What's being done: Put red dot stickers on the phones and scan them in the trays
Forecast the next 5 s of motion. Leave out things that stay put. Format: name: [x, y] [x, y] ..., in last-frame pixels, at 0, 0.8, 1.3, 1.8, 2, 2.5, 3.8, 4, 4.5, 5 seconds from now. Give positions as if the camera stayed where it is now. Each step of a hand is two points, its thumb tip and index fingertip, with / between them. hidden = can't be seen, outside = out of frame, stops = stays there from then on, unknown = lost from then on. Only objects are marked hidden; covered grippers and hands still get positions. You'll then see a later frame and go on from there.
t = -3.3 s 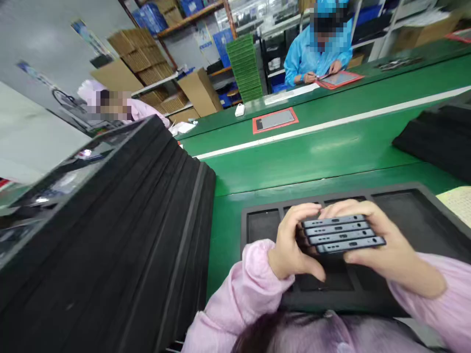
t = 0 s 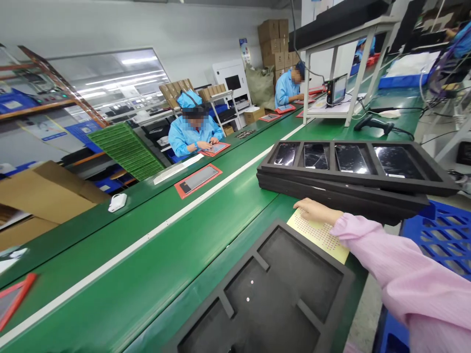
yellow sheet of red dot stickers: [318, 233] [294, 233] hidden hidden hidden hidden outside outside hidden outside
right hand: [296, 214]/[293, 211] [288, 203]/[284, 199] outside outside outside outside outside outside outside outside

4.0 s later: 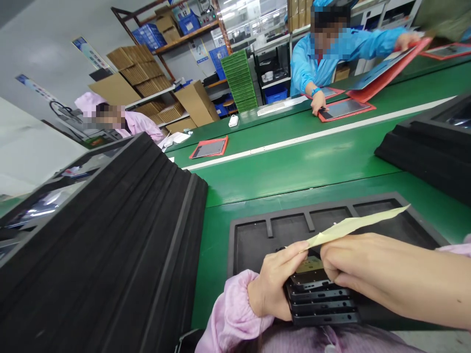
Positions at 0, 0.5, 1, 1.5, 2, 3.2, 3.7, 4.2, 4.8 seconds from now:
stack of dark phones: [320, 294] [320, 293] [321, 294] [317, 284] [317, 287] [315, 290] [315, 294] [311, 287] [311, 287]
yellow sheet of red dot stickers: [355, 226] [352, 224] [345, 218] [308, 215] [307, 215] [313, 214] [313, 214] [308, 216] [303, 216]
left hand: [313, 320]/[308, 252] [312, 315]/[310, 251] [314, 314]/[311, 250] [318, 328]/[306, 244] [313, 323]/[306, 244] [320, 329]/[305, 242] [309, 310]/[305, 245] [297, 289]/[299, 245] [300, 295]/[298, 243]
right hand: [333, 271]/[348, 291] [319, 278]/[310, 261] [329, 273]/[336, 273] [299, 232]/[301, 241] [299, 233]/[309, 244] [325, 274]/[335, 292] [334, 267]/[327, 272] [334, 244]/[341, 246] [330, 246]/[339, 248]

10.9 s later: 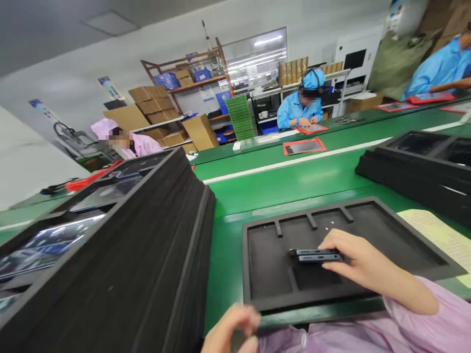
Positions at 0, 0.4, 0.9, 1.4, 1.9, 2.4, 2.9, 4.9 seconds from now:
black phone with screen film: [318, 252] [333, 262] [331, 253] [310, 244] [308, 236] [307, 237] [306, 238] [300, 221]
black phone with screen film: [319, 259] [338, 276] [339, 275] [306, 250] [301, 246] [301, 245] [301, 246] hidden
right hand: [319, 257]/[323, 258] [343, 264]/[343, 265] [345, 267]/[340, 262] [298, 212]/[291, 212] [299, 218]/[294, 215] [299, 220]/[295, 217] [299, 224]/[293, 217] unknown

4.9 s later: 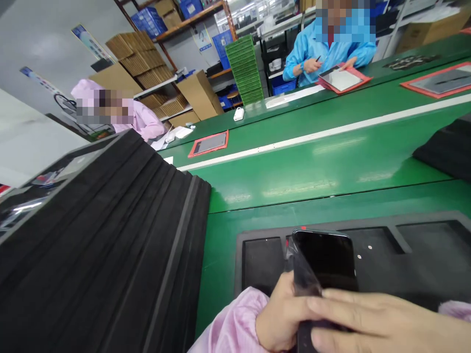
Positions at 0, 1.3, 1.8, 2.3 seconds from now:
black phone with screen film: [327, 284] [469, 292] [440, 261] [440, 261]
black phone with screen film: hidden [335, 309] [340, 307] [323, 294]
left hand: [336, 304]/[334, 289] [342, 305]/[338, 287] [349, 326]/[343, 306] [321, 286]/[328, 281]

